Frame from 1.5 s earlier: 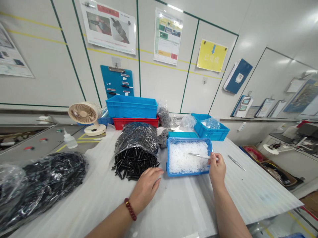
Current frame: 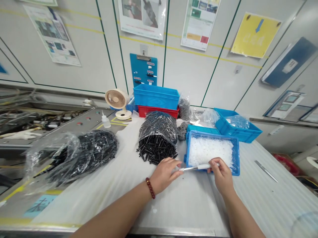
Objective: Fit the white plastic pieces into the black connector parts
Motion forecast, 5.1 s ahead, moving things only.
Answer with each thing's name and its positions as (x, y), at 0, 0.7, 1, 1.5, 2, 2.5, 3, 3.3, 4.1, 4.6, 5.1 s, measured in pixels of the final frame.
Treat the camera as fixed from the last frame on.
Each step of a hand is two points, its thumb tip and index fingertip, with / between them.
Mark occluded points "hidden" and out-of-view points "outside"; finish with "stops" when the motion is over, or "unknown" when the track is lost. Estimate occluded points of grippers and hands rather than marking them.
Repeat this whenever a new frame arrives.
metal tweezers with white plastic pieces: (199, 167) (193, 171) (243, 157) (244, 162) (238, 158) (230, 155) (225, 153) (225, 151) (199, 167) (199, 164) (199, 163)
left hand: (182, 170)/(182, 166) (186, 176)/(185, 170) (181, 169)/(184, 159) (180, 170)/(184, 161) (181, 170)/(184, 162) (180, 168)/(184, 162) (180, 168)/(184, 163) (180, 168)/(184, 163) (187, 174)/(185, 165) (180, 166)/(184, 166) (179, 163)/(182, 164)
right hand: (211, 160)/(209, 166) (206, 166)/(203, 172) (268, 163)/(258, 167) (267, 163)/(259, 169) (254, 158)/(248, 163) (247, 156)/(240, 160) (239, 156)/(236, 158) (238, 157)/(234, 156) (210, 160)/(209, 165) (212, 157)/(210, 163) (213, 158)/(211, 162)

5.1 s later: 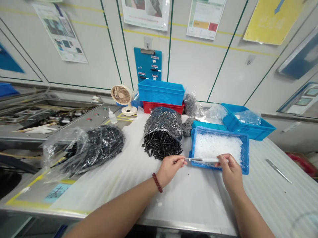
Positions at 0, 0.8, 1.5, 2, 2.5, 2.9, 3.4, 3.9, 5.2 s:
metal tweezers with white plastic pieces: (205, 160) (203, 164) (197, 165) (193, 168) stops
left hand: (184, 159)/(187, 160) (188, 165)/(187, 166) (178, 154)/(180, 152) (174, 164)/(180, 163) (174, 164)/(181, 162) (177, 165)/(180, 166) (178, 168)/(181, 167) (178, 168)/(181, 168) (176, 165)/(179, 169)
right hand: (220, 155)/(217, 160) (216, 159)/(214, 164) (211, 164)/(209, 168) (204, 166)/(203, 171) (204, 166)/(203, 171) (205, 165)/(204, 169) (206, 165)/(206, 170) (204, 164)/(204, 169) (201, 163)/(203, 171)

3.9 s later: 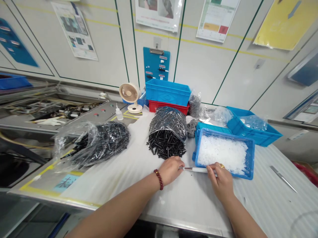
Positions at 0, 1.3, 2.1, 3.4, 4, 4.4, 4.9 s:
left hand: (181, 168)/(184, 169) (179, 165)/(181, 169) (191, 168)/(190, 166) (176, 160)/(176, 167) (179, 165)/(180, 168) (190, 170)/(187, 171) (195, 175)/(196, 172)

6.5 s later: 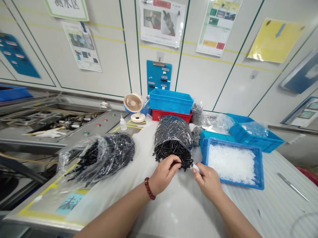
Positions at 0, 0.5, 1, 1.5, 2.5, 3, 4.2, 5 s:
metal tweezers with white plastic pieces: (196, 169) (194, 171) (190, 176) (189, 173) (190, 175) (192, 173) (192, 169) (193, 171)
black connector part: (174, 163) (180, 168) (180, 173) (181, 170) (181, 173) (181, 170) (174, 164) (174, 166)
left hand: (178, 163)/(181, 163) (182, 169)/(182, 168) (185, 176)/(184, 177) (183, 173)/(186, 172) (184, 174)/(186, 174) (183, 172)/(184, 172) (177, 165)/(179, 167) (181, 168)/(181, 169)
right hand: (193, 168)/(195, 174) (192, 171)/(195, 176) (188, 177)/(192, 181) (187, 175)/(190, 178) (187, 176)/(192, 180) (188, 173)/(193, 178) (192, 170)/(191, 174) (192, 173)/(193, 179)

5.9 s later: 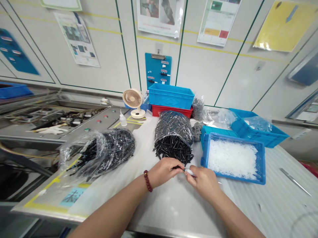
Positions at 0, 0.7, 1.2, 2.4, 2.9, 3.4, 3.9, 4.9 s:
metal tweezers with white plastic pieces: (189, 171) (189, 170) (189, 171) (191, 172) (194, 170) (195, 170) (194, 170) (229, 154)
black connector part: (178, 168) (177, 166) (178, 167) (176, 168) (177, 168) (179, 170) (185, 167) (171, 157)
left hand: (183, 170)/(185, 170) (182, 168)/(185, 168) (182, 168)/(185, 169) (182, 169)/(185, 169) (184, 169)/(186, 170) (183, 170)/(186, 171) (185, 171)/(183, 175) (180, 157)/(178, 158)
right hand: (187, 173)/(191, 176) (189, 172)/(190, 176) (189, 173)/(191, 177) (187, 171)/(191, 177) (189, 170)/(187, 172) (188, 170)/(189, 175) (192, 170)/(191, 175) (225, 154)/(224, 153)

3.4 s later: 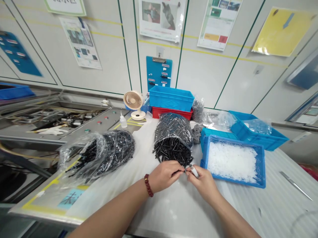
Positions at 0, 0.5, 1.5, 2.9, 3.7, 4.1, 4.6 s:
metal tweezers with white plastic pieces: (194, 172) (193, 171) (229, 156) (193, 168) (192, 171) (191, 172) (191, 175)
black connector part: (178, 171) (184, 168) (171, 158) (180, 162) (176, 163) (178, 166) (177, 170)
left hand: (182, 171)/(185, 172) (184, 173)/(182, 177) (179, 159)/(178, 159) (180, 165)/(185, 161) (181, 163)/(181, 164) (183, 169)/(184, 169) (183, 171)/(186, 172)
right hand: (188, 172)/(188, 177) (191, 171)/(191, 177) (224, 156)/(224, 154) (192, 169)/(198, 178) (192, 171)/(196, 180) (191, 174)/(192, 181) (187, 174)/(192, 182)

